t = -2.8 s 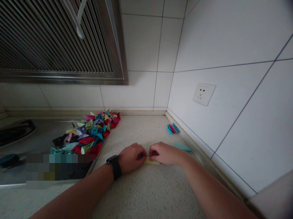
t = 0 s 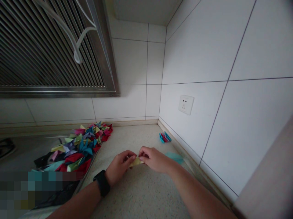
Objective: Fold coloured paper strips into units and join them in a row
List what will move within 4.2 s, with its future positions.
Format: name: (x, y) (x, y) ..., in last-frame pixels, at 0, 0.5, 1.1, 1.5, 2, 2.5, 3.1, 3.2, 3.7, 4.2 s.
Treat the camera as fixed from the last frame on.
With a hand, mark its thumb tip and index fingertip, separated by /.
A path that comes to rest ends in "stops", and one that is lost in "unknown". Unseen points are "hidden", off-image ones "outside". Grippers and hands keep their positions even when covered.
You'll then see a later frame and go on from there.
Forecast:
yellow folded paper unit: (136, 162) (138, 156) (136, 155) (139, 157) (139, 160) (138, 158) (136, 155) stops
left hand: (136, 156)/(137, 158) (135, 156)/(135, 155) (136, 159)/(137, 155) (135, 158)/(137, 159) (137, 161)/(139, 162) (137, 161)/(136, 163) (136, 158)/(136, 162) (136, 159)/(136, 163) (137, 162)/(136, 166) (139, 159)/(138, 161)
right hand: (140, 158)/(140, 159) (139, 159)/(136, 155) (139, 157)/(137, 156) (139, 159)/(140, 160) (141, 161)/(141, 163) (142, 160)/(143, 161) (139, 158)/(143, 163) stops

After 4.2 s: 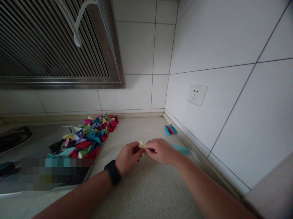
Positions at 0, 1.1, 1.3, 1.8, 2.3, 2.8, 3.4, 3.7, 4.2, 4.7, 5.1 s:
yellow folded paper unit: (143, 146) (162, 129) (164, 130) stops
left hand: (145, 150)/(144, 152) (145, 151)/(146, 148) (145, 153)/(147, 153) (145, 155)/(148, 156) (145, 156)/(148, 157) (141, 151)/(144, 154) (138, 152)/(141, 153) (138, 152)/(142, 153) (139, 155)/(142, 156) (136, 152)/(137, 152) (111, 131)/(113, 128)
right hand: (147, 150)/(150, 155) (165, 133)/(168, 137) (168, 135)/(170, 136) (168, 134)/(171, 135) (166, 134)/(170, 135) (144, 154)/(146, 155) (156, 148)/(164, 148) (155, 145)/(161, 145) (145, 169)/(148, 165) (146, 160)/(147, 159) (148, 157)/(148, 157)

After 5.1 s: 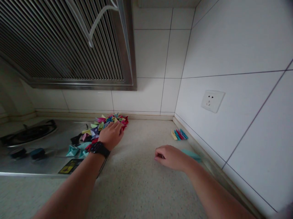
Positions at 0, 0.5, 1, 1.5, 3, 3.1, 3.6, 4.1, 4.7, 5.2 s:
left hand: (123, 130)/(125, 128) (119, 132)/(120, 131) (118, 138)/(117, 137) (117, 139)/(116, 139) (150, 151)/(151, 151) (149, 152)/(151, 152) (149, 154)/(151, 146) (151, 152)/(151, 146) (152, 151)/(151, 149) (150, 150)/(151, 150)
right hand: (157, 159)/(157, 160) (157, 160)/(157, 160) (158, 161)/(157, 161) (158, 161)/(158, 161) (154, 153)/(153, 142) (154, 154)/(153, 145) (153, 153)/(151, 145) (153, 152)/(151, 146) (154, 150)/(152, 148) (153, 151)/(152, 148)

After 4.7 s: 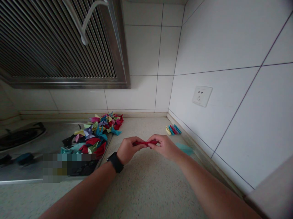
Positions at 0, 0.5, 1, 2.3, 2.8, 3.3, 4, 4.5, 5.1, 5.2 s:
left hand: (147, 146)/(146, 144) (146, 145)/(146, 145) (146, 144)/(146, 145) (145, 142)/(145, 144) (145, 144)/(146, 145) (146, 143)/(147, 148) (147, 147)/(145, 153) (148, 148)/(148, 152) stops
right hand: (149, 145)/(147, 143) (148, 146)/(147, 143) (148, 143)/(148, 146) (148, 145)/(147, 147) (147, 146)/(147, 146) (148, 144)/(148, 146) (149, 146)/(152, 150) (150, 145)/(152, 148) stops

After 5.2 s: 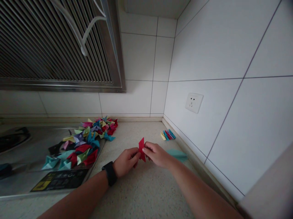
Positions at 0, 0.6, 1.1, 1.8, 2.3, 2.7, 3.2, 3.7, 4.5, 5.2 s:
red folded paper unit: (142, 150) (142, 151) (142, 152) (143, 156) (143, 158) (142, 158) (141, 157) (141, 156) (141, 152) (141, 150)
left hand: (142, 153)/(142, 160) (141, 155)/(141, 161) (142, 157)/(143, 164) (142, 157)/(140, 164) (141, 157)/(136, 165) (141, 157)/(138, 163) (141, 155)/(138, 161) (139, 155)/(135, 161) (141, 154)/(140, 159) (141, 153)/(139, 158)
right hand: (143, 150)/(144, 154) (143, 156)/(144, 162) (143, 156)/(142, 160) (144, 159)/(146, 165) (143, 159)/(148, 166) (143, 158)/(146, 166) (143, 154)/(145, 164) (143, 155)/(146, 163) (143, 154)/(146, 160) (143, 155)/(144, 157)

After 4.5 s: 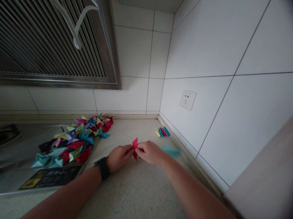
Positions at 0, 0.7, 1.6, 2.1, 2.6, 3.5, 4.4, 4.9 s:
red folded paper unit: (135, 148) (135, 146) (134, 146) (134, 144) (134, 147) (135, 156) stops
left hand: (135, 151)/(134, 155) (135, 149)/(133, 154) (133, 146)/(134, 149) (134, 143)/(134, 145) (132, 149)/(133, 148) (133, 157)/(134, 158) (132, 157)/(131, 158) (131, 157)/(129, 159)
right hand: (137, 150)/(140, 155) (137, 151)/(138, 153) (138, 148)/(136, 147) (137, 144)/(137, 146) (137, 148)/(136, 149) (138, 157)/(137, 157) stops

